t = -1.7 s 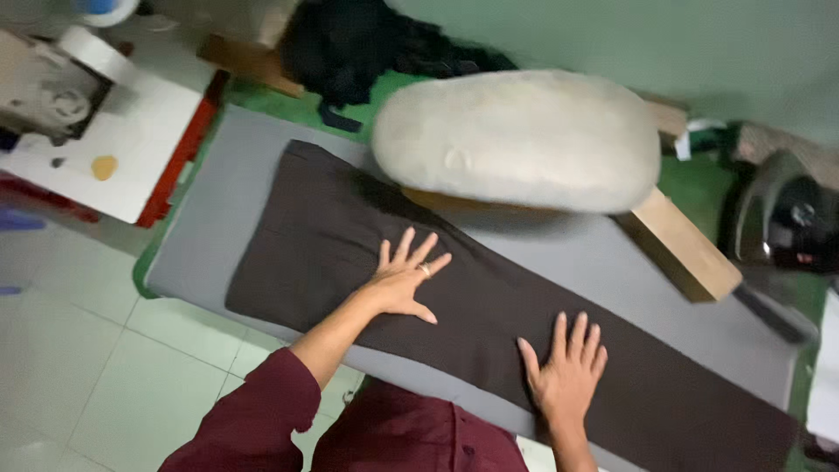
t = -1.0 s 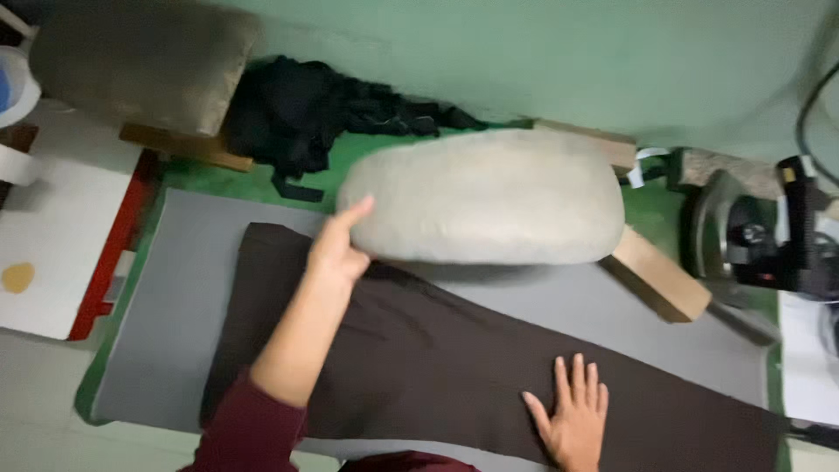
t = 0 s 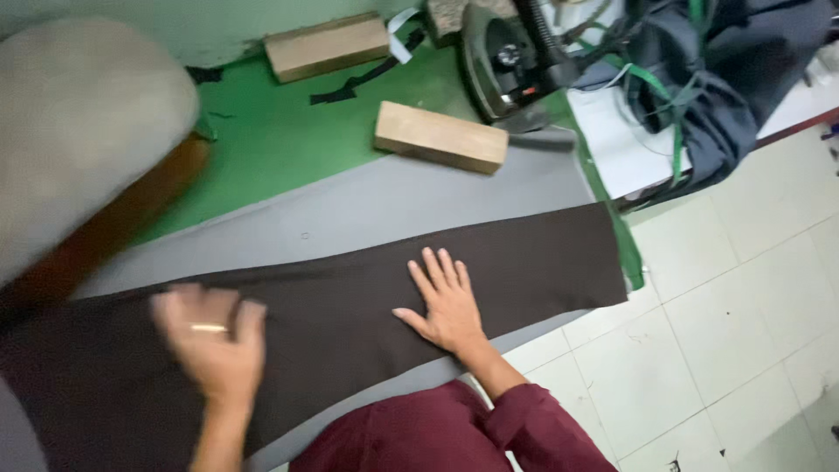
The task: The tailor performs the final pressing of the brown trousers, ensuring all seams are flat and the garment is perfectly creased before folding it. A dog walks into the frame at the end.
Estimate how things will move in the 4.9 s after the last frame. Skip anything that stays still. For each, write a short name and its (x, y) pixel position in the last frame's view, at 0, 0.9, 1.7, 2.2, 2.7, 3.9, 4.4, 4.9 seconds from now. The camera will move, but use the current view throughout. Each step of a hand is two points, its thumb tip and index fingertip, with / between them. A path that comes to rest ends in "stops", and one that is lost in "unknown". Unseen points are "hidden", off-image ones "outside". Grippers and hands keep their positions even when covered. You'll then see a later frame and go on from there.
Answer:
light blue pressing cloth: hidden (657, 85) (594, 53) (650, 35) hidden (357, 318) (378, 314) (391, 309)
left hand: (242, 315)/(198, 306) (350, 342)/(329, 308) (438, 314)/(414, 279) (440, 326)/(414, 289) (463, 299)/(434, 268) (329, 336)/(326, 330) (416, 333)/(392, 316) (323, 337)/(315, 337)
right hand: (396, 318)/(411, 269) (341, 462)/outside (587, 67)/(583, 54) (692, 32)/(682, 40) (697, 185)/(713, 163) (366, 355)/(405, 343) (459, 308)/(457, 322) (469, 289)/(475, 291)

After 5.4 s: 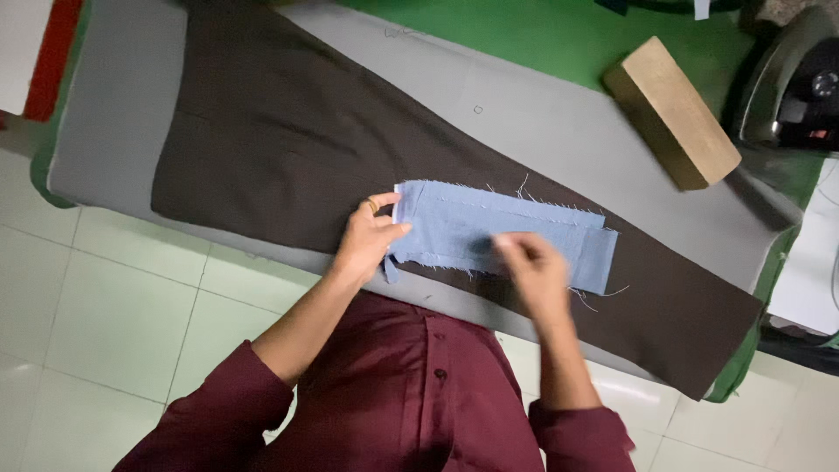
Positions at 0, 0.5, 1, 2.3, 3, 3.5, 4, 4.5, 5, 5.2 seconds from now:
light blue pressing cloth: (501, 236) (500, 245) (517, 233) (502, 241) (502, 240) (502, 240) (502, 240) (502, 240) (502, 240) (516, 246)
steam iron: (789, 89) (789, 89) (789, 89) (789, 89) (820, 92) (641, 172) (484, 243) (431, 196) (430, 201) (408, 192)
left hand: (411, 233)/(400, 205) (411, 240)/(409, 216) (318, 164)/(334, 141) (431, 246)/(451, 221) (457, 248)/(445, 208) (429, 216)/(433, 201) (413, 212)/(428, 166) (379, 107)/(392, 75) (340, 170)/(324, 167) (342, 180)/(334, 175)
right hand: (497, 246)/(501, 245) (600, 279)/(596, 286) (729, 327)/(731, 330) (451, 271)/(471, 224) outside unknown

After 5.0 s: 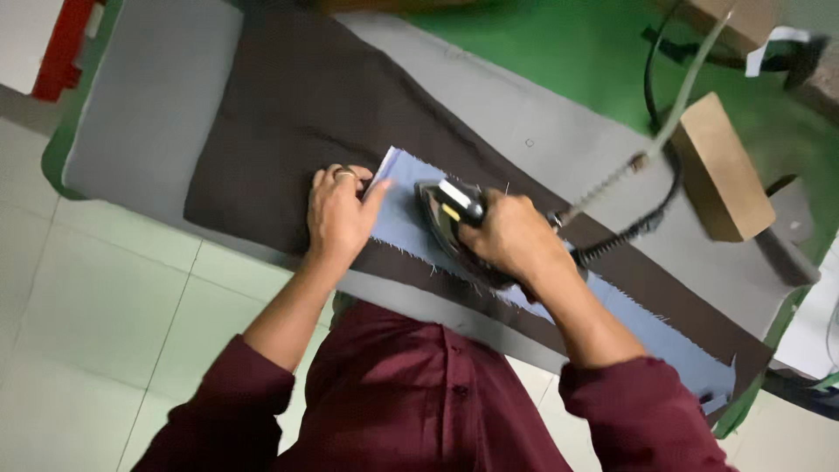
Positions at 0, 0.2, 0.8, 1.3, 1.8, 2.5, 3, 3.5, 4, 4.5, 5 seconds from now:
light blue pressing cloth: (544, 282) (558, 286) (568, 291) stops
steam iron: (475, 232) (456, 223) (504, 256) (471, 231) (449, 224) (543, 277) (531, 272) (466, 228) (512, 253) (724, 361) outside
left hand: (387, 192)/(370, 186) (388, 202)/(380, 197) (423, 186)/(451, 149) (421, 152)/(432, 114) (390, 178)/(397, 146) (464, 252)/(470, 209) (451, 240)/(459, 183) (419, 240)/(398, 148) (464, 184)/(468, 138) (492, 201)/(474, 150) (482, 205)/(471, 153)
right hand: (461, 239)/(481, 226) (444, 224)/(464, 208) (484, 260)/(500, 245) (452, 235)/(472, 229) (437, 222)/(457, 204) (528, 286)/(541, 264) (523, 283)/(532, 257) (454, 234)/(468, 213) (501, 262)/(509, 244) (692, 345)/(696, 337) outside

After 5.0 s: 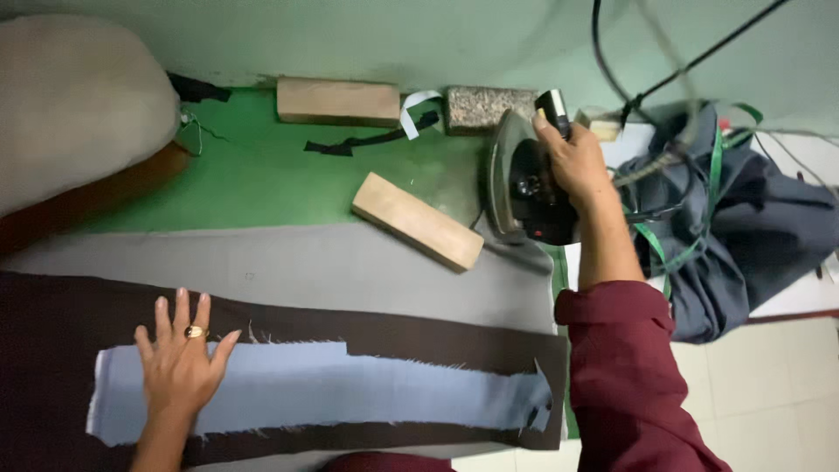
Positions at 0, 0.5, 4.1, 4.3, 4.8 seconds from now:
brown trousers: (249, 380) (249, 380) (180, 391) (177, 390) (288, 377)
steam iron: (535, 177) (508, 182) (488, 204) stops
left hand: (237, 342)/(204, 303) (229, 344)/(199, 306) outside outside outside
right hand: (538, 123)/(543, 146) (513, 121)/(523, 140) (491, 400)/(510, 396) (479, 395)/(509, 388) (565, 359)/(579, 377)

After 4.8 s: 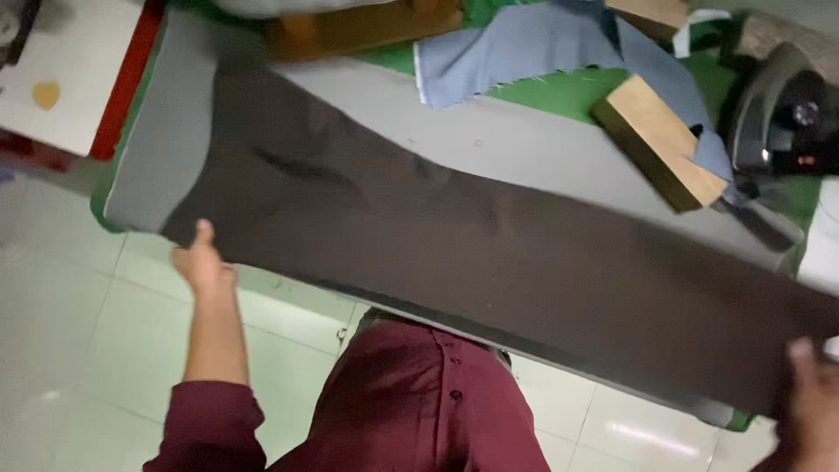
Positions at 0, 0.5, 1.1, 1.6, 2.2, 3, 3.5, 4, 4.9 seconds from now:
brown trousers: (465, 249) (446, 252) (439, 251) (457, 250) (462, 254) (461, 244) (460, 233) (463, 234) hidden
left hand: (198, 224)/(188, 235) (343, 163)/(348, 160) (423, 178)/(415, 163) (406, 150)/(405, 142) (482, 282)/(503, 254) (336, 278)/(341, 248) (255, 218)/(224, 217) (234, 228)/(223, 236) (269, 153)/(211, 140)
right hand: (786, 336)/(789, 365) (779, 334)/(762, 381) (764, 348)/(753, 370) (803, 362)/(797, 407) (776, 369)/(773, 396) unknown

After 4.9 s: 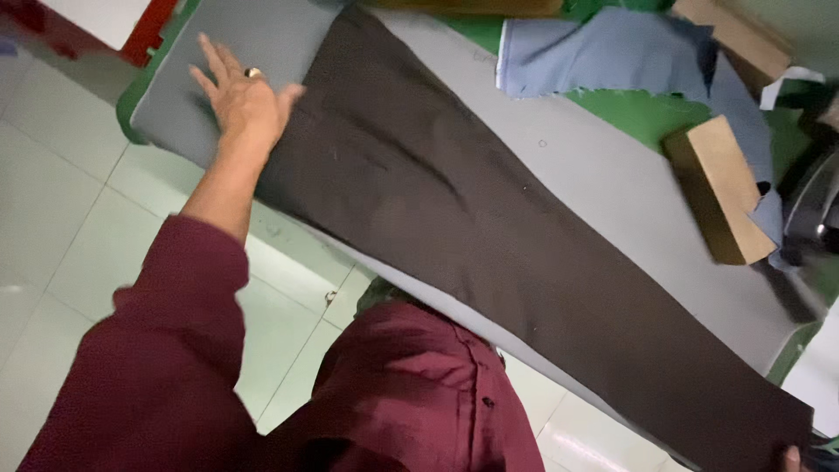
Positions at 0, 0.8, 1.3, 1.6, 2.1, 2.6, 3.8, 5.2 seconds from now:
brown trousers: hidden (408, 188) (414, 191) (422, 192) (422, 196) (431, 195) (407, 178) (408, 178)
left hand: (324, 108)/(264, 78) (359, 103)/(396, 140) (358, 155)/(349, 157) (319, 151)/(318, 155) (269, 148)/(277, 154) (283, 132)/(280, 135) (374, 159)/(347, 138) (312, 104)/(292, 93)

